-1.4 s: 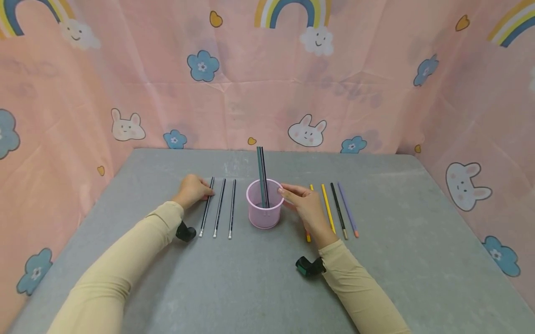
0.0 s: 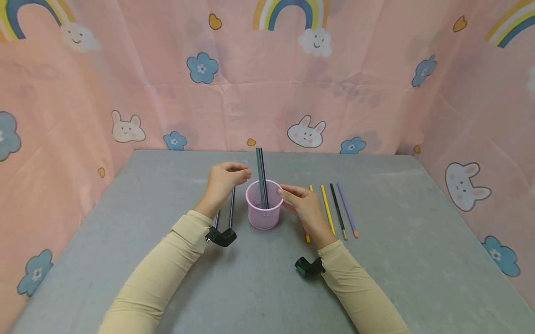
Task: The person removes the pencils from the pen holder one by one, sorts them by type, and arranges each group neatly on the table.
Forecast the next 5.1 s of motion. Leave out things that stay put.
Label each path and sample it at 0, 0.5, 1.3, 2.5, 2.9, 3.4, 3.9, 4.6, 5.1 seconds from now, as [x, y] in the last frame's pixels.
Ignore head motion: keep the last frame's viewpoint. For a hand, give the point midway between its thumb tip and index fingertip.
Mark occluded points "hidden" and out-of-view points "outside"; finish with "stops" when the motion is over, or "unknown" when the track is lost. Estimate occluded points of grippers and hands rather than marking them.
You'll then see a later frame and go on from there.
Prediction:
teal pencil: [260, 179] [260, 179] [261, 179] [253, 173] [248, 168] [242, 157] [228, 161] [211, 177] [206, 186]
left hand: [258, 169] [267, 169] [269, 166] [260, 159] [255, 152] [249, 141] [235, 144] [221, 157] [218, 168]

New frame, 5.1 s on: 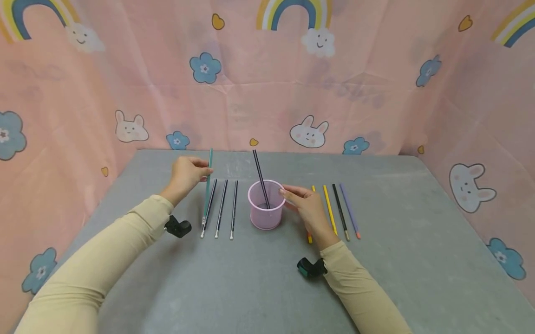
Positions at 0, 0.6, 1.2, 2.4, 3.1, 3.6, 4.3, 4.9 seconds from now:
teal pencil: [208, 186] [199, 194] [194, 200] [195, 205] [199, 199] stops
left hand: [220, 168] [216, 177] [213, 184] [213, 192] [236, 170] [261, 170] [269, 171] [270, 165]

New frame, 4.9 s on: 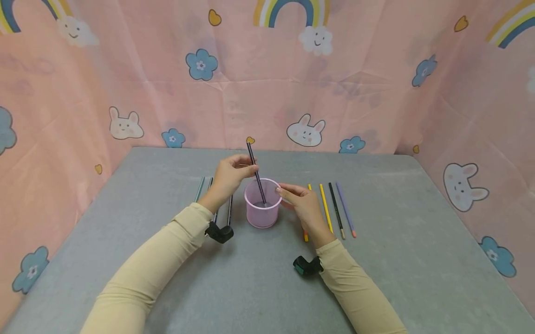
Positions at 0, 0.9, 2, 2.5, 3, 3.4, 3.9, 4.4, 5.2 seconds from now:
dark striped pencil: [257, 174] [251, 164] [229, 156] [214, 164] [202, 173] [196, 183] [188, 190] [180, 196] [182, 200]
left hand: [266, 164] [260, 152] [236, 143] [222, 149] [212, 156] [209, 164] [202, 171] [195, 178] [196, 186]

